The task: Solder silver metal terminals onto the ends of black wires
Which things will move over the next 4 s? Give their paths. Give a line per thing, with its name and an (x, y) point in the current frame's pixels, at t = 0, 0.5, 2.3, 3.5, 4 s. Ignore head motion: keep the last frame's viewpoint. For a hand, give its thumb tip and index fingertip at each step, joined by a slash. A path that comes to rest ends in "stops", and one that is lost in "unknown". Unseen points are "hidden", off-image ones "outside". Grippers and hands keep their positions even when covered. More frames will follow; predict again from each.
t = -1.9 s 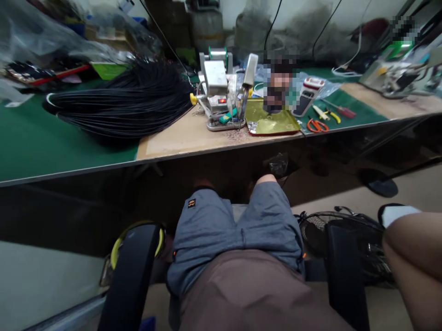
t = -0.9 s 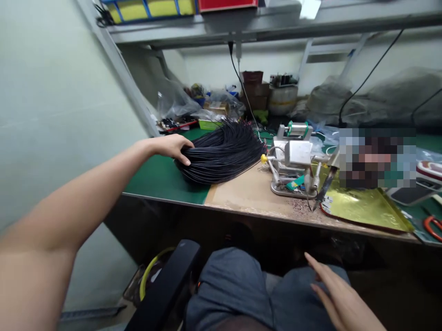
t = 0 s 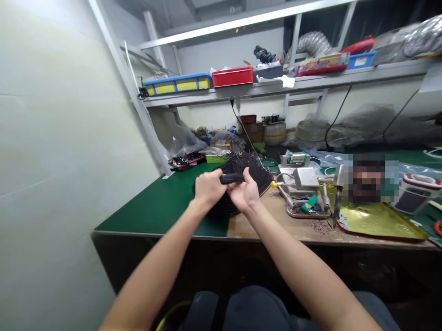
bundle of black wires: (229, 178) (240, 192) (313, 221) (317, 229) (317, 229)
left hand: (224, 177)/(219, 178) (243, 216)/(232, 216) (339, 242)/(337, 257) (345, 244)/(345, 262) (346, 246)/(345, 260)
right hand: (241, 168)/(231, 175) (244, 147)/(244, 154) (389, 199)/(385, 189) (345, 208)/(342, 208) (371, 208)/(364, 205)

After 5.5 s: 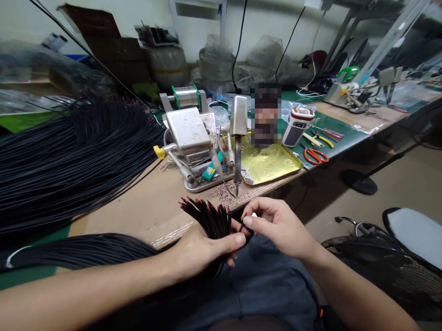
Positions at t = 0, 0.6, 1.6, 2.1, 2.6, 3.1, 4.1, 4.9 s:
bundle of black wires: (213, 223) (210, 214) (210, 215) (211, 215) (211, 215) (211, 216) (203, 206) (201, 196)
small silver metal terminal: (253, 215) (254, 214) hidden hidden (252, 211) (256, 216) (246, 201) (240, 198)
left hand: (251, 237)/(244, 238) (246, 227)/(237, 236) (244, 230)/(238, 238) (244, 231)/(237, 239) (248, 232)/(240, 227) (245, 229)/(238, 232) (237, 216)/(231, 209) (233, 206)/(231, 202)
right hand: (240, 221)/(244, 223) (246, 217)/(243, 220) (250, 218)/(249, 224) (260, 206)/(257, 212) (247, 216)/(243, 214) (242, 226)/(247, 224) (245, 203)/(245, 203) (240, 199)/(243, 189)

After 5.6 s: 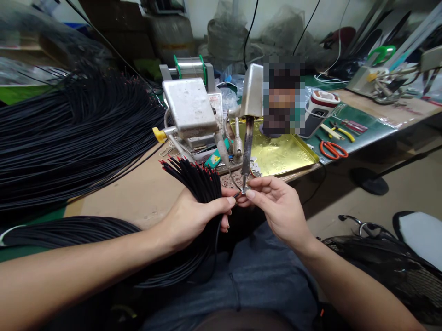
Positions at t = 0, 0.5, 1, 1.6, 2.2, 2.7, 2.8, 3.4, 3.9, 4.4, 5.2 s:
right hand: (246, 192)/(249, 185) (246, 192)/(249, 185) (246, 191)/(248, 185) (245, 192)/(248, 185) (245, 194)/(250, 190) (244, 198)/(250, 191) (243, 200)/(250, 191) (245, 197)/(251, 191) stops

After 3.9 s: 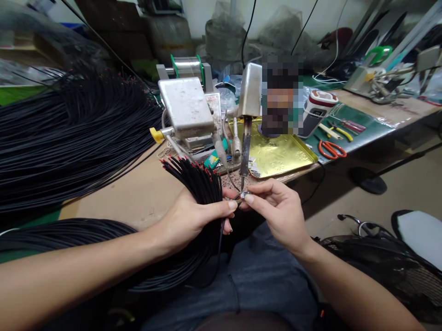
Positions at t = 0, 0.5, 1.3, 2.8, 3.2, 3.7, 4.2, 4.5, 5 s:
bundle of black wires: (203, 187) (203, 186) (203, 186) (208, 194) (207, 200) (216, 212) (209, 209) (208, 208) (208, 206)
small silver metal terminal: (244, 195) (243, 195) (243, 195) (245, 200) (252, 203) hidden hidden hidden hidden
left hand: (242, 204)/(238, 199) (242, 205)/(236, 199) (243, 205)/(237, 199) (245, 212)/(239, 205) (246, 212)/(238, 215) (251, 226)/(240, 237) (247, 218)/(235, 239) (247, 218)/(241, 223) (247, 217)/(240, 218)
right hand: (245, 197)/(250, 193) (244, 197)/(249, 192) (245, 197)/(249, 193) (245, 199)/(250, 198) (249, 208)/(253, 200) (240, 215)/(238, 208) (240, 214)/(243, 212) (246, 213)/(252, 212) (256, 185)/(256, 185)

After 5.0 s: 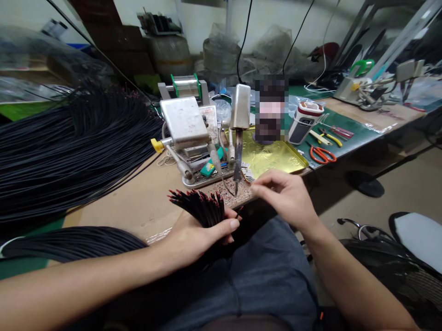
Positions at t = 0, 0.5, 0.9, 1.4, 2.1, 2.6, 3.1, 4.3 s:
bundle of black wires: (205, 211) (201, 206) (201, 205) (199, 197) stops
small silver metal terminal: hidden hidden (250, 182) (247, 192) (238, 196) (238, 195) (238, 195) (238, 199)
left hand: (241, 221)/(235, 222) (236, 217)/(234, 211) (235, 216)/(233, 211) (234, 211)/(232, 203) stops
right hand: (250, 190)/(250, 191) (251, 182)/(246, 178) (253, 183)/(256, 183) (242, 196)/(249, 189) (237, 198)/(243, 191) (238, 197)/(242, 191) (238, 197)/(241, 191) (237, 200)/(243, 196)

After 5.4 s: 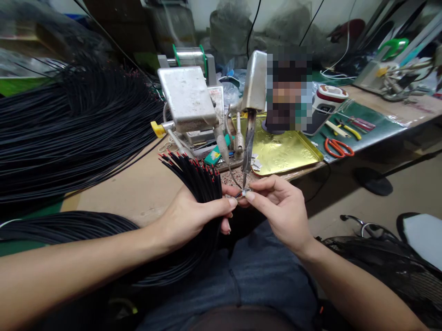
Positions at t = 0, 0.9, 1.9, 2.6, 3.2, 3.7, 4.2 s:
bundle of black wires: (202, 184) (202, 184) (207, 191) (220, 211) (211, 202) (211, 206) (207, 199)
left hand: (241, 200)/(237, 196) (243, 202)/(237, 195) (247, 208)/(241, 202) (256, 231)/(241, 244) (248, 217)/(239, 223) (250, 220)/(244, 230) (244, 215)/(245, 208)
right hand: (245, 193)/(252, 190) (246, 193)/(251, 188) (244, 200)/(253, 195) (237, 213)/(240, 212) (249, 206)/(250, 207) (243, 220)/(250, 214) (251, 154)/(248, 150)

